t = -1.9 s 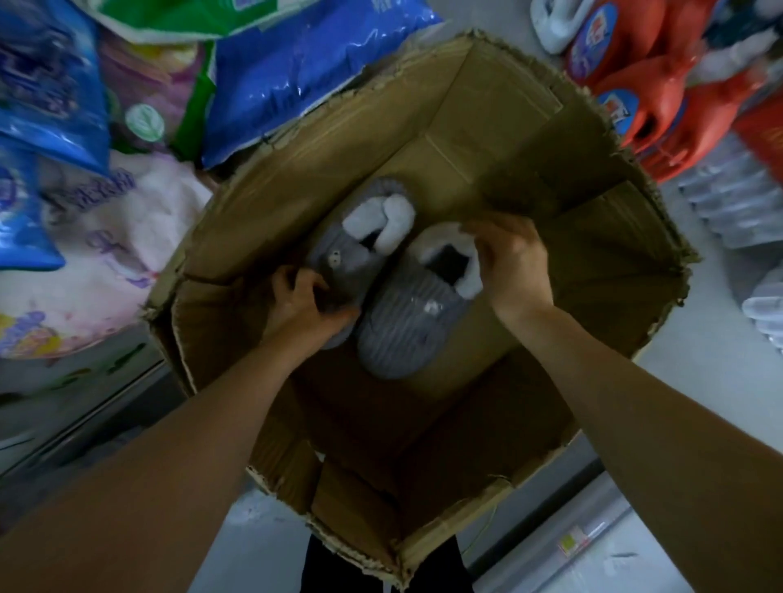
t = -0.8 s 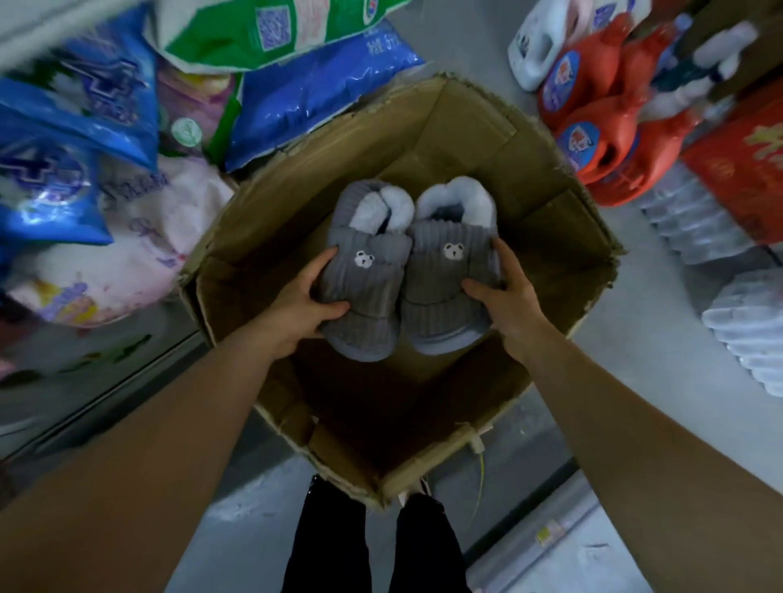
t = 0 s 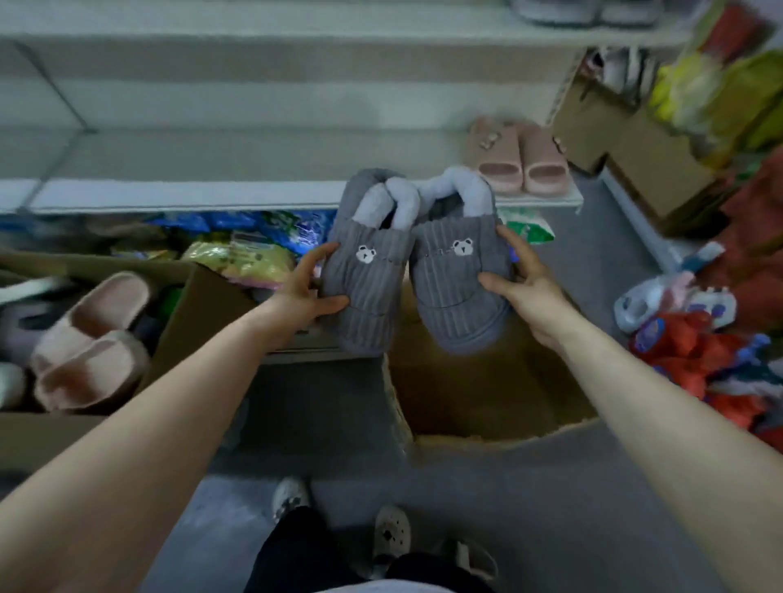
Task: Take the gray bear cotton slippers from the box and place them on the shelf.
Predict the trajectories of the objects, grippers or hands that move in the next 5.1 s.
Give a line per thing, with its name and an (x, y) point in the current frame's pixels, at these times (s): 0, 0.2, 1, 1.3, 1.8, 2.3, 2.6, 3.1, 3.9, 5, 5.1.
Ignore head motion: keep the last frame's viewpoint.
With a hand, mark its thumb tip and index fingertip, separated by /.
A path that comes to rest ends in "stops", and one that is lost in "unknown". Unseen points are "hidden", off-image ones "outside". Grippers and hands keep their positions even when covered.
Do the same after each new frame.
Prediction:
gray bear slipper: (371, 260) (267, 245) outside outside outside hidden hidden hidden hidden hidden hidden
gray bear slipper: (459, 260) (369, 229) outside outside outside outside hidden hidden hidden hidden hidden
left hand: (345, 303)/(342, 251) (253, 295)/(233, 235) outside outside unknown
right hand: (477, 277)/(493, 227) (391, 239)/(397, 184) outside outside outside outside unknown

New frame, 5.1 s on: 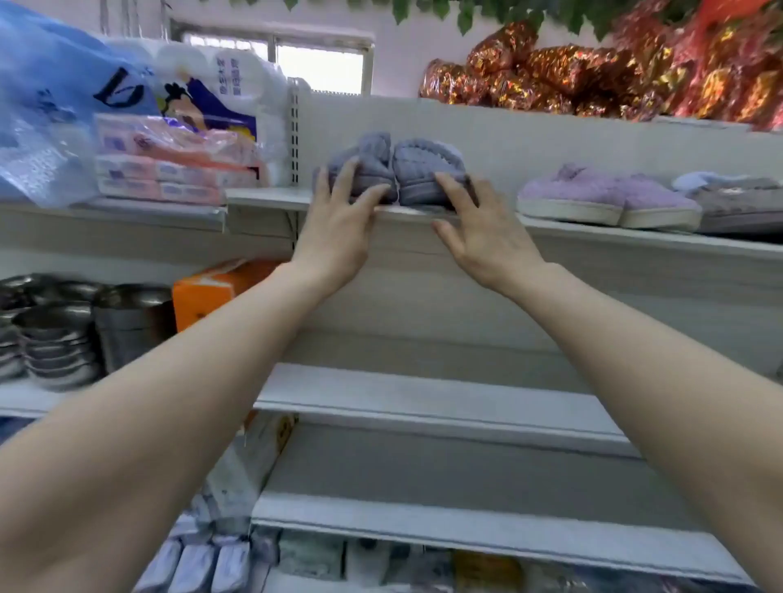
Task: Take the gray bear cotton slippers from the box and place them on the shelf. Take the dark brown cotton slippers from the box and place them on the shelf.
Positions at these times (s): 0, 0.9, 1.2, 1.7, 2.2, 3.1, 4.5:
dark brown fur-lined slipper: outside outside outside outside outside outside (313, 434)
dark brown fur-lined slipper: outside outside outside outside outside outside (428, 428)
left hand: (367, 212)/(381, 184) outside outside outside outside outside (306, 467)/(289, 424)
right hand: (436, 220)/(440, 178) outside outside outside outside outside (442, 433)/(459, 404)

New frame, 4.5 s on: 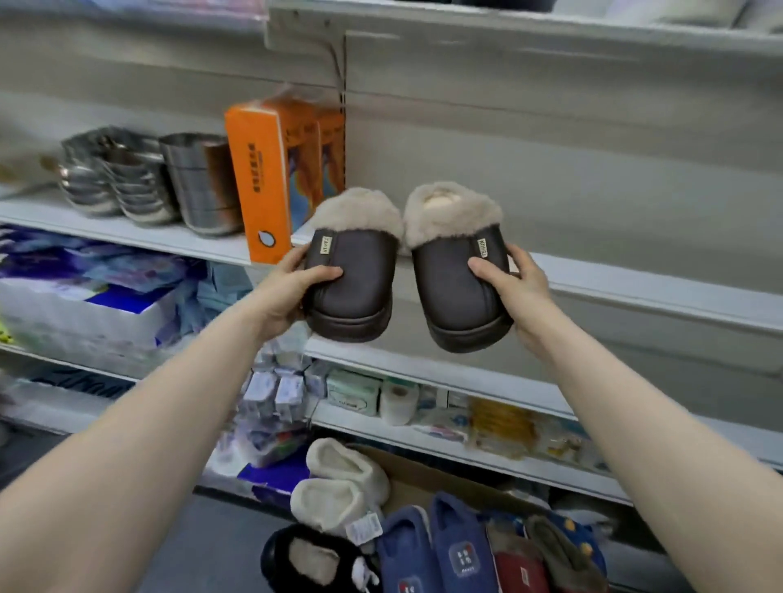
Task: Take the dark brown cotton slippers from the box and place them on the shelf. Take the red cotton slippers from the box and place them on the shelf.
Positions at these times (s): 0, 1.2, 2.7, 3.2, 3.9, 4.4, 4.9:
dark brown fur-lined slipper: (352, 263) (371, 197) hidden hidden hidden hidden (376, 207)
dark brown fur-lined slipper: (459, 265) (424, 200) hidden hidden hidden hidden (440, 216)
red fur-lined slipper: (519, 562) (519, 562) (519, 562) (531, 575) (520, 571) (507, 511) (522, 367)
red fur-lined slipper: (565, 556) (565, 556) (565, 556) (583, 583) (577, 571) (600, 526) (639, 368)
left hand: (343, 270)/(330, 245) (382, 211)/(362, 176) outside/(486, 567) outside/(495, 553) outside/(486, 551) (513, 566)/(473, 486) (527, 431)/(481, 344)
right hand: (470, 261)/(491, 240) (410, 238)/(430, 202) outside/(592, 570) outside/(590, 577) outside/(581, 548) (612, 550)/(607, 492) (674, 412)/(666, 338)

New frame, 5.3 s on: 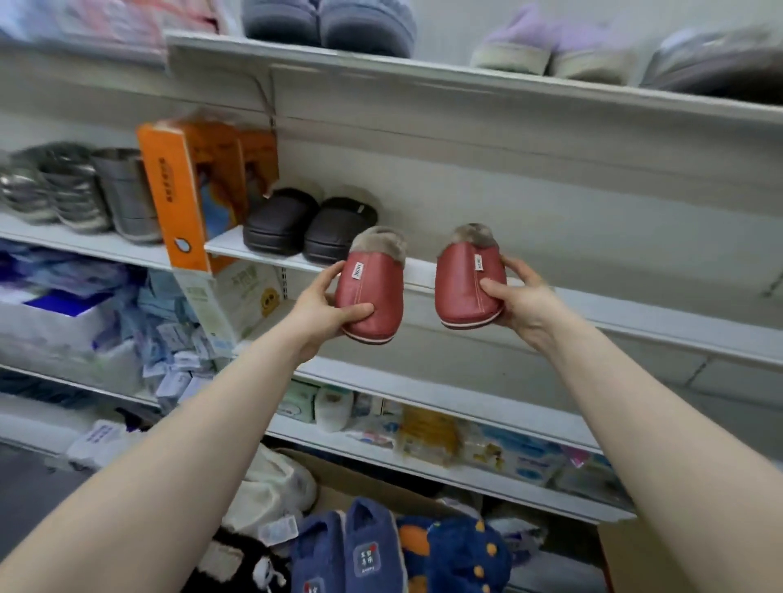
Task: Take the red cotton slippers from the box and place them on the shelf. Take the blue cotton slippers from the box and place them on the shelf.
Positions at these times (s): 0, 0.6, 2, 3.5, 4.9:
red fur-lined slipper: (372, 285) (422, 256) hidden hidden (424, 250)
red fur-lined slipper: (469, 278) (467, 269) hidden hidden (474, 254)
blue slipper with square patch: (317, 556) (317, 556) (317, 556) (335, 571) (477, 377)
blue slipper with square patch: (372, 550) (372, 550) (372, 550) (388, 542) (613, 409)
left hand: (374, 311)/(347, 264) (435, 271)/(402, 235) (379, 501)/(383, 471) outside (446, 434)/(428, 372)
right hand: (479, 286)/(492, 257) (463, 275)/(484, 237) (467, 478)/(466, 448) (400, 560)/(406, 528) (642, 459)/(655, 401)

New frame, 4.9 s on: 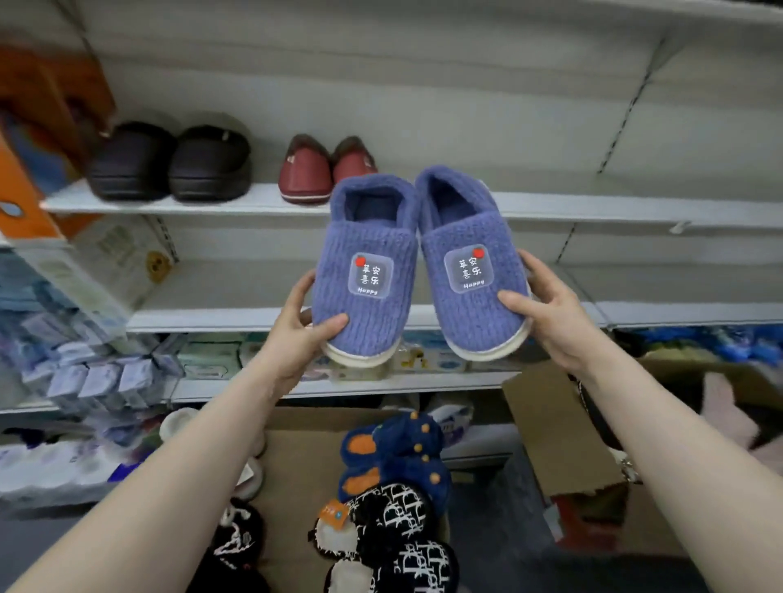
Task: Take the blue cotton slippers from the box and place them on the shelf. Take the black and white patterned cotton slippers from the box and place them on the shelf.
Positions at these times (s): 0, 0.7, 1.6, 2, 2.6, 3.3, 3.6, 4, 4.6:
blue slipper with square patch: (366, 269) (439, 187) (442, 162) stops
blue slipper with square patch: (472, 263) (507, 176) (499, 158) stops
black and white patterned slipper: (391, 571) (391, 571) (391, 571) (391, 571) (391, 571) (398, 575) (371, 547) (315, 509) (316, 510)
black and white patterned slipper with orange tag: (373, 520) (373, 520) (373, 520) (373, 520) (373, 520) (370, 515) (357, 478) (370, 468) (364, 470)
left hand: (347, 323)/(324, 277) (428, 204)/(404, 187) (465, 197)/(446, 165) (445, 227)/(436, 196) (364, 553)/(349, 542) (383, 592)/(375, 586) (360, 558)/(355, 553) (337, 531)/(295, 504) (347, 510)/(300, 528)
right hand: (497, 296)/(507, 254) (533, 174)/(537, 175) (487, 184)/(498, 154) (500, 201)/(504, 178) (412, 465)/(402, 441) (369, 506)/(371, 469) (369, 469)/(362, 448) (384, 468)/(381, 441) (379, 469)/(374, 444)

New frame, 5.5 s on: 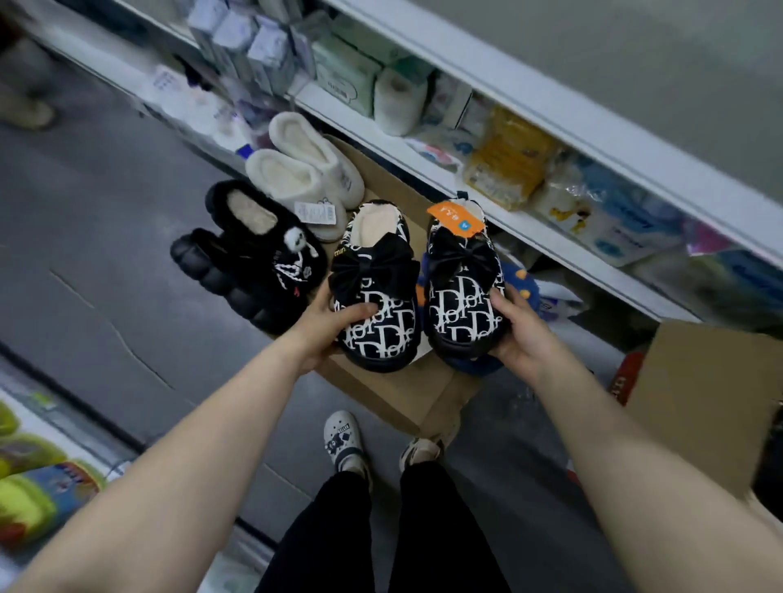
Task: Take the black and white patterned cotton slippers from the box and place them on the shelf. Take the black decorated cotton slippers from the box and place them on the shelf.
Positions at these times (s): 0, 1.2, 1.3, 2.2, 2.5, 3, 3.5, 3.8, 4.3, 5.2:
black and white patterned slipper: (374, 287) outside outside outside outside outside outside outside hidden hidden
black and white patterned slipper with orange tag: (464, 279) outside outside outside outside outside outside outside hidden hidden
left hand: (380, 314)/(361, 278) outside unknown

